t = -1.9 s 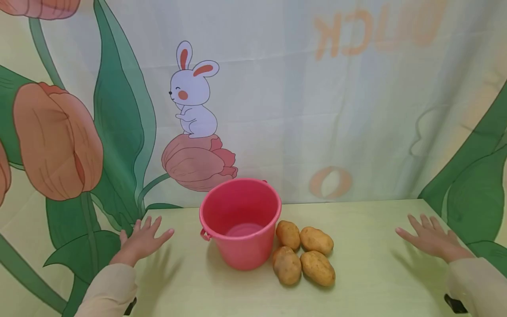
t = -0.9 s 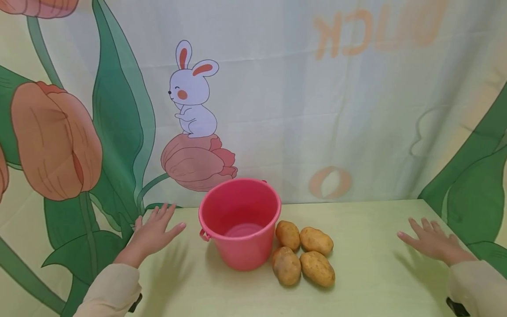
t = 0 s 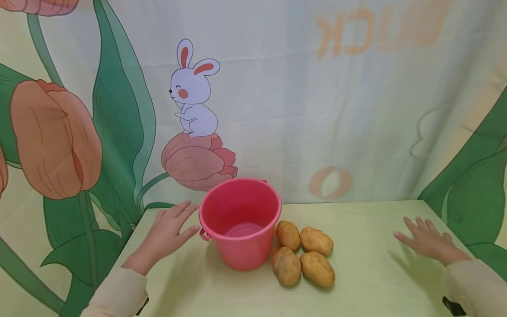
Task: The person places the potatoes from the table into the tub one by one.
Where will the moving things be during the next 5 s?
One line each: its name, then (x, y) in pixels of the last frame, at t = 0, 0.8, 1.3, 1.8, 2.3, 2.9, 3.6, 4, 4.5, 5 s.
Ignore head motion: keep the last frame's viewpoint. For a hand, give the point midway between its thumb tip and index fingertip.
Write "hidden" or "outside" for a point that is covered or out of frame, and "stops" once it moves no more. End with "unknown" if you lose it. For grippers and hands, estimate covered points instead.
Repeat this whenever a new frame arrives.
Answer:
left hand: (203, 213) (219, 226) (226, 231) stops
right hand: (388, 220) (379, 218) (368, 219) (360, 221) (350, 222) (336, 225) (325, 227) (321, 228) (317, 229) (314, 231)

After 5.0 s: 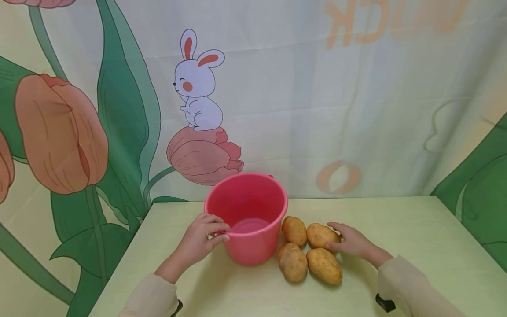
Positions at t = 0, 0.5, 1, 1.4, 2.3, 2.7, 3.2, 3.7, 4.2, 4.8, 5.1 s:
yellow potato: (323, 238) (324, 237) (324, 237) (324, 237) (325, 234) (326, 232) (327, 229) (328, 226) stops
right hand: (321, 228) (320, 228) (320, 227) (322, 227) (324, 224) (324, 222) (326, 220) (327, 217) stops

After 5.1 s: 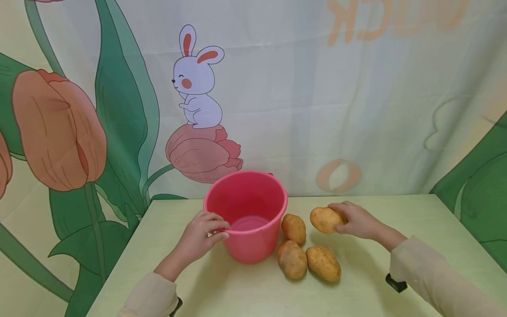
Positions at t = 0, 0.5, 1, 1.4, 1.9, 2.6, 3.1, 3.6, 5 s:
yellow potato: (327, 220) (327, 217) (324, 218) (322, 218) (318, 217) (316, 214) (316, 211) (314, 203) (309, 187)
right hand: (325, 212) (326, 209) (323, 210) (321, 210) (318, 208) (315, 205) (315, 203) (313, 197) (308, 182)

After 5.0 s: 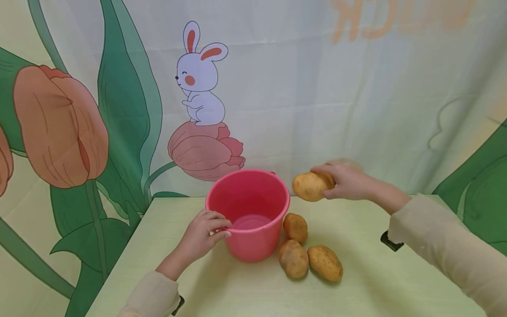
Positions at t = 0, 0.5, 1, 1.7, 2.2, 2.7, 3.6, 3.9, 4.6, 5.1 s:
yellow potato: (312, 186) (307, 185) (299, 180) (290, 181) (279, 185) (273, 190) (261, 197) (257, 200) (250, 207) (245, 213)
right hand: (311, 181) (307, 180) (299, 176) (289, 177) (279, 180) (273, 184) (262, 192) (258, 195) (251, 203) (246, 208)

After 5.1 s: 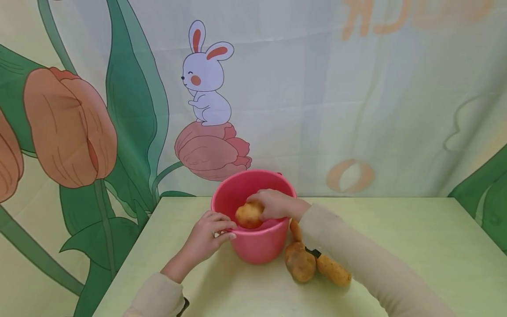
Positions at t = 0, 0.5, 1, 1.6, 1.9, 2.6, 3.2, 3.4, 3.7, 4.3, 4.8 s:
yellow potato: (250, 215) (251, 221) (269, 224) stops
right hand: (252, 210) (252, 214) (254, 215) (255, 209) (258, 206) (273, 201) (282, 200) (286, 200) (291, 199) (300, 204) (307, 213)

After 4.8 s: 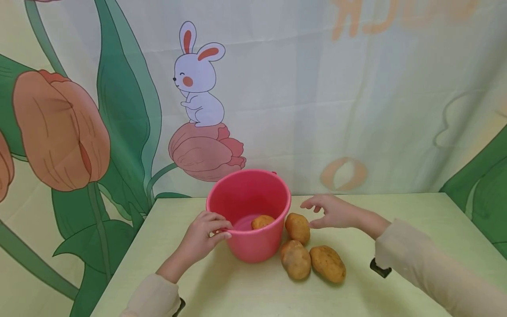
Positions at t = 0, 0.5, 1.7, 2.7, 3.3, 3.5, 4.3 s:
right hand: (301, 212) (304, 218) (312, 234) (319, 245) (323, 251) stops

